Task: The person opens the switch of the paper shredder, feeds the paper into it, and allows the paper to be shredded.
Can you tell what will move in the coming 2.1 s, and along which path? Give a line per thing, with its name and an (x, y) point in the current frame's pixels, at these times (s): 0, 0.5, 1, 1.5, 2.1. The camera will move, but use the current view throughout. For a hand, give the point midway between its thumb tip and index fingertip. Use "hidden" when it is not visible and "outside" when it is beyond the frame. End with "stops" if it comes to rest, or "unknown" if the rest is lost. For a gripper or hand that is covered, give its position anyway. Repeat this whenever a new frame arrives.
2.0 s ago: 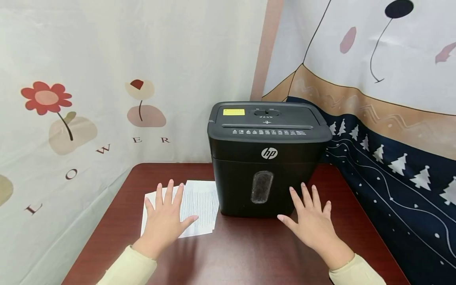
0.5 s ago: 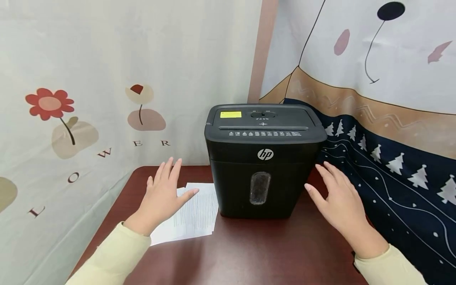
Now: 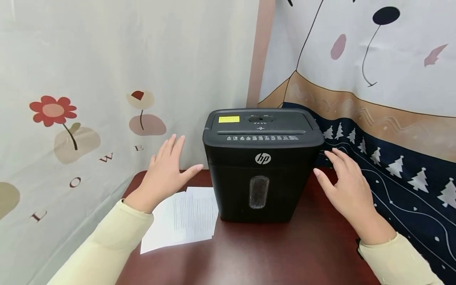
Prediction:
left hand: (185, 151) (203, 127) (222, 108) (235, 102) (247, 105)
right hand: (316, 162) (312, 150) (303, 149) (298, 149) (297, 149)

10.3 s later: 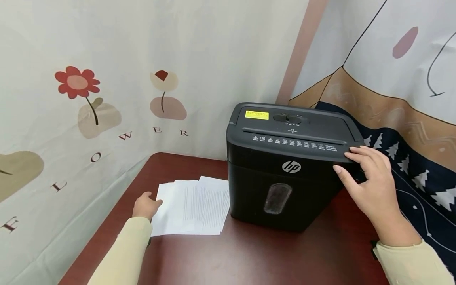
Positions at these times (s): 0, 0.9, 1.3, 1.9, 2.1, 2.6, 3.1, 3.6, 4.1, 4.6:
left hand: (147, 199) (149, 215) (152, 219) (152, 219) (152, 219) (153, 219) (152, 218) (153, 219) (153, 217) (149, 216)

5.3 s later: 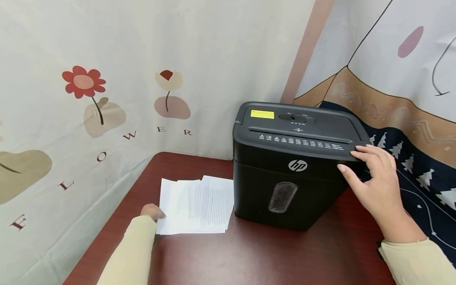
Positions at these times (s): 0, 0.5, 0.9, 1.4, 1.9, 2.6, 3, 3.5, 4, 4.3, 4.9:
white printed paper sheet: (179, 207) (179, 204) (180, 202) (181, 197) (182, 185) (184, 170) (184, 163) (196, 154) (227, 140) (248, 137) (274, 127)
left hand: (153, 216) (154, 216) (154, 213) (154, 210) (155, 200) (156, 188) (157, 180) (168, 172) (194, 160) (213, 156) (235, 146)
right hand: (341, 159) (341, 160) (342, 161) (342, 161) (342, 160) (342, 161) (343, 160) (344, 152) (339, 140) (329, 134) (309, 127)

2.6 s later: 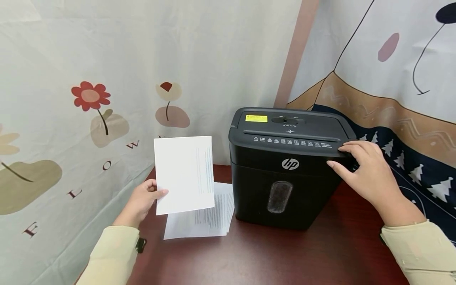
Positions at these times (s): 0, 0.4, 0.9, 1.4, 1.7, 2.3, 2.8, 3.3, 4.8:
white printed paper sheet: (185, 174) (185, 167) (195, 157) (224, 143) (243, 139) (267, 129) (278, 111) (287, 91) (289, 104)
left hand: (159, 191) (159, 183) (169, 175) (194, 162) (211, 158) (230, 147) (237, 133) (242, 116) (249, 116)
right hand: (331, 157) (332, 157) (332, 149) (326, 137) (316, 132) (297, 127) (302, 120) (313, 102) (312, 107)

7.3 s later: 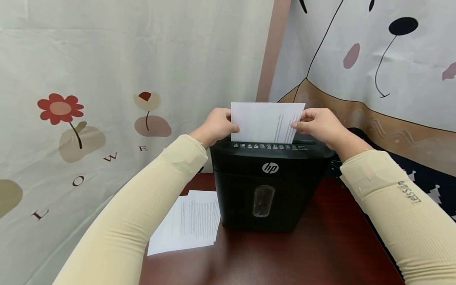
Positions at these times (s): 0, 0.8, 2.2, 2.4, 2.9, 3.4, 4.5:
white printed paper sheet: (265, 123) (263, 133) hidden hidden hidden hidden hidden
left hand: (232, 126) (230, 131) (226, 130) (220, 130) (199, 131) (182, 137) (154, 168)
right hand: (287, 126) (285, 129) (279, 134) (279, 137) (285, 144) (292, 150) (302, 157)

